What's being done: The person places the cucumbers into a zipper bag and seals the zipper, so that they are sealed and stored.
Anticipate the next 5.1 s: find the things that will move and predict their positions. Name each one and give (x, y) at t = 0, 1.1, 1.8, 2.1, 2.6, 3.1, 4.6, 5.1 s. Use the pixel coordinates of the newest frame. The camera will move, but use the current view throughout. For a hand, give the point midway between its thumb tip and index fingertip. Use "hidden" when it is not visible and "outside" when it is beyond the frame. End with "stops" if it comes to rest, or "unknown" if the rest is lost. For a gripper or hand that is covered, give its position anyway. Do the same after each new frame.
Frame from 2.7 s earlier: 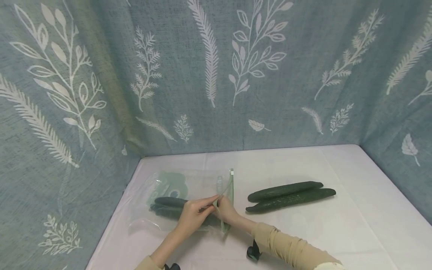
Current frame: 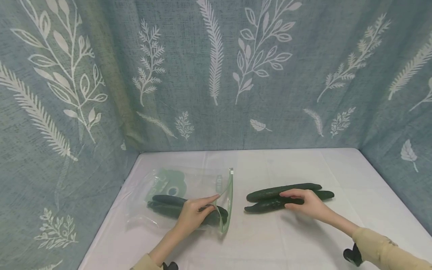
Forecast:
right hand: (271, 197) (306, 193) (304, 195) (304, 195) (304, 197) (304, 197) (304, 193) (297, 193)

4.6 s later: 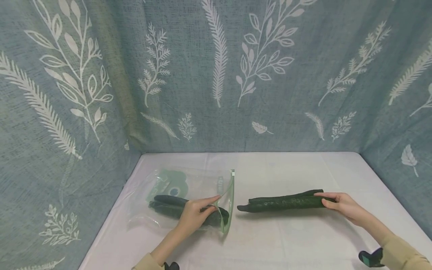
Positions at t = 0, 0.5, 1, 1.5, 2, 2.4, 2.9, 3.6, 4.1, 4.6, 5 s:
long dark green cucumber: (286, 204) (280, 201) (270, 201) (260, 200) (249, 202) (241, 202) (233, 201) (219, 197) (208, 195) (198, 194) (192, 193)
right hand: (305, 196) (298, 195) (288, 197) (279, 198) (268, 200) (260, 201) (251, 199) (235, 195) (224, 193) (215, 192) (210, 195)

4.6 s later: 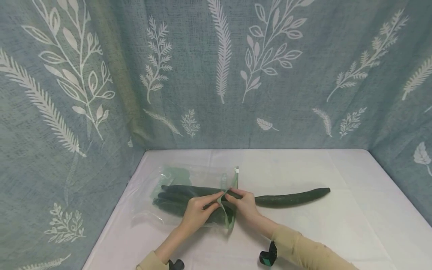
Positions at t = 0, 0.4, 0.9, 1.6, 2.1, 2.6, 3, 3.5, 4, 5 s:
long dark green cucumber: (202, 192) (195, 191) stops
right hand: (219, 190) (214, 193) (212, 195) (212, 196) (211, 195) (210, 195) (212, 196) (215, 195) (219, 197) (243, 203)

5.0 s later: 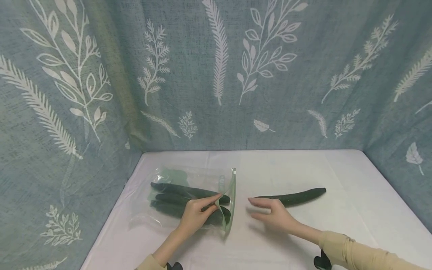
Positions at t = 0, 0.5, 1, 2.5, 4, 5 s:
right hand: (240, 204) (264, 194) (285, 191) (297, 195) (299, 198) (293, 195)

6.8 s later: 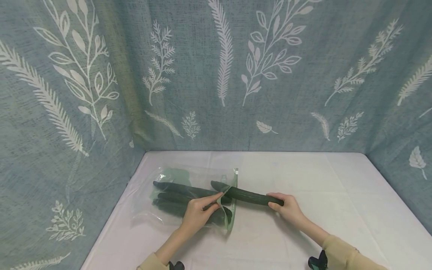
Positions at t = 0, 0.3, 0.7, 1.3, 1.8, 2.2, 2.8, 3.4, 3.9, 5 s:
curved dark green cucumber: (247, 197) (241, 194) (231, 191) (217, 187) (208, 186) (201, 185) (197, 183) (199, 182) stops
left hand: (213, 198) (213, 198) (213, 197) (213, 197) (213, 197) (212, 197) (213, 196) (215, 198) (218, 201) (219, 226)
right hand: (257, 197) (251, 195) (241, 193) (227, 189) (219, 189) (214, 189) (207, 183) (210, 183) (226, 186) (226, 173)

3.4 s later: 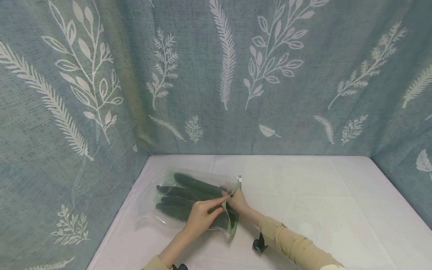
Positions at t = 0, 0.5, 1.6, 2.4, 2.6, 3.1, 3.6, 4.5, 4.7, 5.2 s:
clear zipper bag with green print: (191, 201) (191, 201) (192, 202) (207, 194) (222, 185) (236, 177) (271, 219) (285, 206) (283, 211) (275, 197)
left hand: (218, 202) (221, 205) (222, 231) (206, 193) (193, 172) (183, 149) (270, 154) (285, 145) (283, 139) (276, 150)
right hand: (213, 187) (229, 190) (229, 177) (247, 183) (259, 171) (276, 155) (269, 158) (283, 145) (282, 139) (277, 148)

